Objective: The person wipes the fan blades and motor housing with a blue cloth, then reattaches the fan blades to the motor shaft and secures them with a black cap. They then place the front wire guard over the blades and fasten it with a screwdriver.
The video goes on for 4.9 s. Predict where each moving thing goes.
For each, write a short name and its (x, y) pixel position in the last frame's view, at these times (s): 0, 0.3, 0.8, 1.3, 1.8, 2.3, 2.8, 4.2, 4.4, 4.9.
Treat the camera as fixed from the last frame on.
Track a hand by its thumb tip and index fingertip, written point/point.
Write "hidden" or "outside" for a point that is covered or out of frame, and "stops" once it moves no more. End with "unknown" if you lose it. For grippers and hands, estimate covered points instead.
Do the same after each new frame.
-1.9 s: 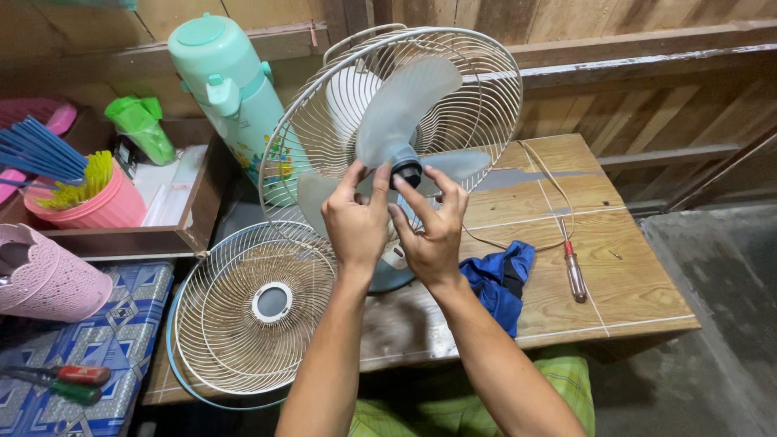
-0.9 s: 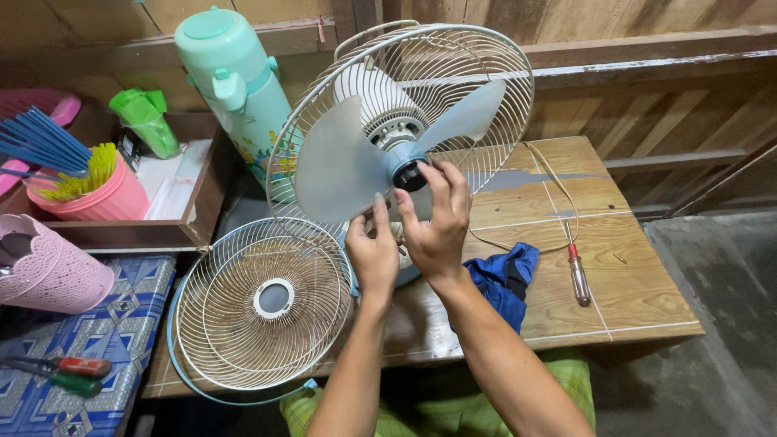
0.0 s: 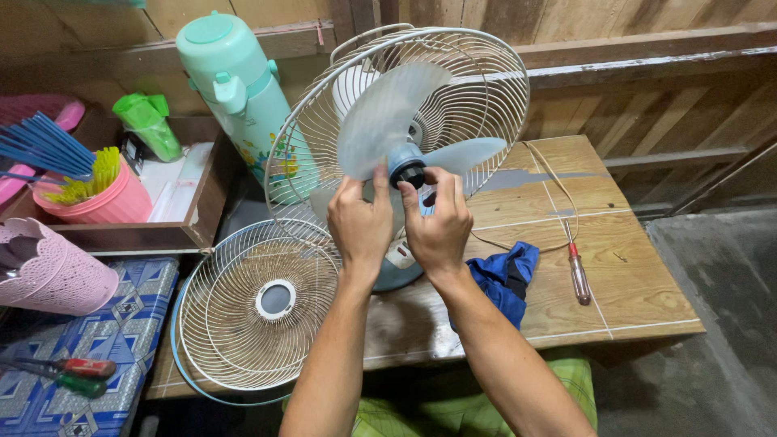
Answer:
left hand: (384, 166)/(376, 172) (375, 193)/(384, 197) (376, 216)/(393, 240) (372, 169)/(375, 183) (363, 196)/(382, 201) (366, 212)/(372, 227) (370, 167)/(371, 167) (388, 162)/(383, 158) (376, 172)/(375, 172) (376, 196)/(383, 194)

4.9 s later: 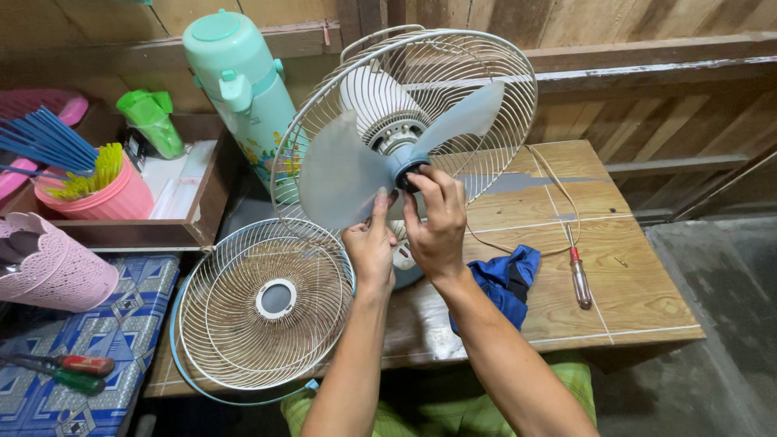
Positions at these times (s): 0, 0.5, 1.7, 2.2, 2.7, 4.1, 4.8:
front wire guard with blue hub: (274, 299) (274, 299) (274, 299) (274, 299) (274, 299) (266, 312) (287, 282)
left hand: (381, 196)/(388, 193) (397, 192)/(384, 194) (368, 182)/(374, 185) (372, 194)/(380, 194) (311, 315)/(306, 303) (223, 395)/(237, 368) (255, 380)/(235, 416)
right hand: (406, 194)/(418, 172) (405, 194)/(421, 168) (400, 191)/(421, 168) (406, 193)/(416, 170) (368, 288)/(383, 261) (342, 351)/(339, 346) (386, 317)/(388, 317)

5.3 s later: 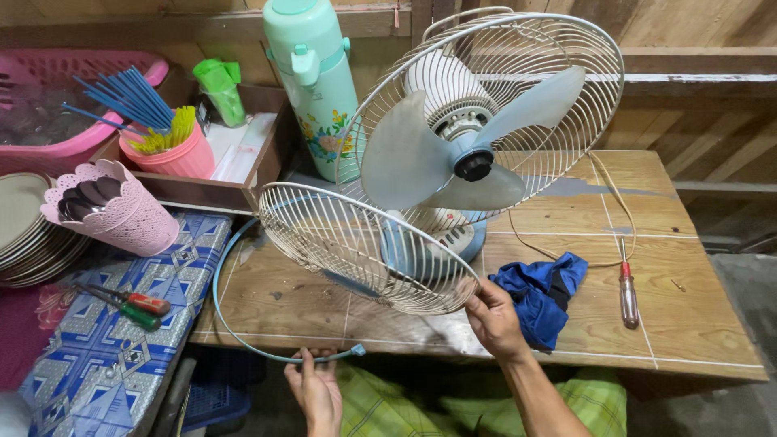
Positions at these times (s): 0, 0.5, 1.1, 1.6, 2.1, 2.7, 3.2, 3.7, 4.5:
front wire guard with blue hub: (362, 257) (403, 250) (419, 263) (428, 271) (434, 268) (438, 272) (462, 238) (461, 175) (492, 161)
light blue plastic rim ring: (303, 277) (277, 289) (277, 176) (256, 84) (384, 40) outside (533, 56) (473, 120) (489, 173)
left hand: (305, 353)/(302, 354) (308, 358)/(312, 351) (264, 259)/(275, 270) (196, 103)/(208, 158) (261, 62)/(256, 126) outside (273, 7)/(308, 47) (294, 99)/(330, 90) (334, 134)/(345, 129)
right hand: (469, 297)/(462, 290) (517, 292)/(504, 272) (531, 304)/(516, 283) (537, 315)/(522, 293) (541, 318)/(528, 295) (548, 319)/(535, 299) (583, 285)/(566, 263) (582, 214)/(563, 194) (612, 212)/(579, 167)

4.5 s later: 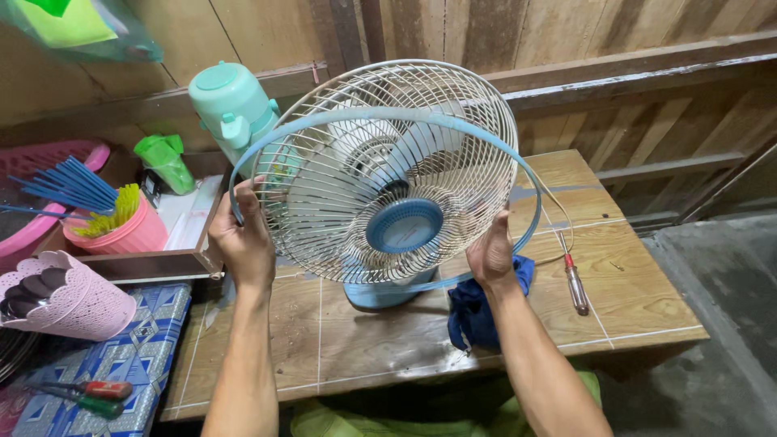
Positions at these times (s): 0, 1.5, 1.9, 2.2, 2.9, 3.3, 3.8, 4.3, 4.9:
light blue plastic rim ring: (386, 200) (386, 162) (384, 181) (382, 198) (381, 203) (393, 172) (372, 171) (383, 168) (386, 186)
left hand: (247, 190)/(263, 183) (247, 186)/(259, 176) (250, 188)/(264, 176) (244, 185)/(258, 179) (243, 180)/(260, 178) (239, 169)/(255, 166) (245, 199)/(259, 189) (243, 189)/(256, 174) (242, 183)/(257, 172)
right hand: (511, 213)/(485, 178) (489, 208)/(477, 187) (495, 203)/(487, 184) (497, 203)/(488, 186) (503, 196)/(492, 181) (504, 196)/(498, 186) (506, 194)/(493, 180) (507, 196)/(502, 183) (507, 197)/(498, 185)

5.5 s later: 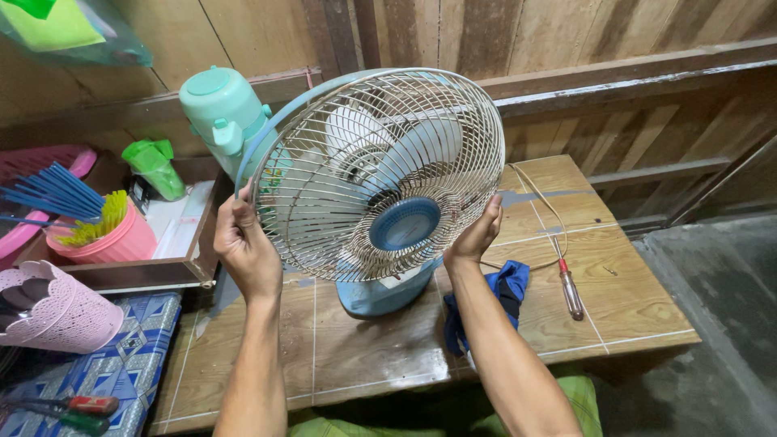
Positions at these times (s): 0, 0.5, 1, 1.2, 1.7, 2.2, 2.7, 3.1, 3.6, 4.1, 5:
left hand: (242, 205)/(252, 188) (242, 215)/(259, 192) (222, 202)/(239, 184) (237, 204)/(251, 184) (305, 268)/(255, 195) (309, 249)/(255, 198) (306, 253)/(258, 198) (304, 245)/(258, 196) (307, 246)/(258, 197) stops
right hand: (503, 201)/(486, 188) (502, 198)/(494, 182) (501, 198)/(508, 191) (502, 199)/(501, 188) (503, 198)/(487, 183) (503, 200)/(488, 179) (499, 200)/(482, 177) (503, 189)/(504, 177) (502, 187)/(479, 167) (507, 189)/(483, 173) (491, 216)/(459, 192)

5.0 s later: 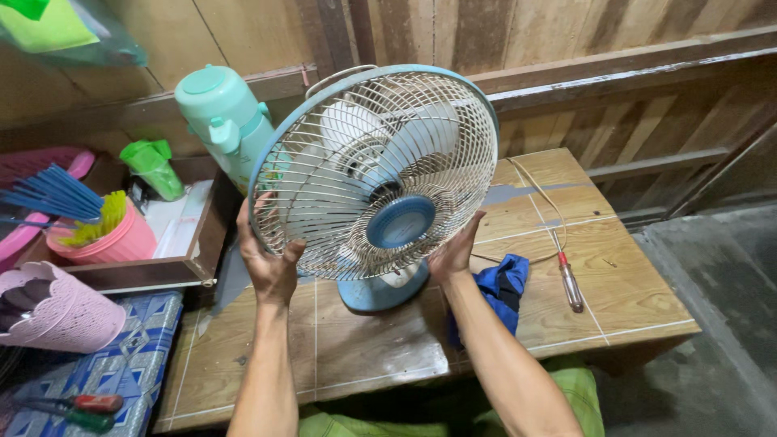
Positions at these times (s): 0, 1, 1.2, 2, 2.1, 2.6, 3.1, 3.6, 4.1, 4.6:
front wire guard with blue hub: (382, 186) (384, 192) (385, 192) (376, 194) (371, 194) (376, 191) (377, 189) (379, 198) (401, 200) (420, 199)
light blue plastic rim ring: (373, 171) (378, 178) (379, 177) (367, 177) (362, 179) (368, 174) (369, 173) (373, 182) (397, 184) (420, 183)
table fan body with rear guard: (370, 170) (371, 176) (371, 176) (367, 177) (365, 178) (369, 175) (367, 172) (370, 180) (394, 183) (415, 180)
left hand: (299, 247)/(256, 194) (256, 254)/(273, 221) (268, 258)/(291, 235) (276, 270)/(274, 249) (272, 273)/(273, 252) (277, 269)/(263, 257) (279, 267)/(265, 255) (271, 278)/(265, 261) (281, 262)/(278, 247) (292, 244)/(298, 232)
right hand: (485, 209)/(453, 186) (479, 200)/(451, 176) (477, 200)/(449, 176) (480, 208)/(449, 184) (480, 209)/(447, 187) (478, 210)/(445, 190) (477, 226)/(443, 211) (353, 248)/(361, 230) (370, 249)/(374, 233) (400, 249)/(401, 235)

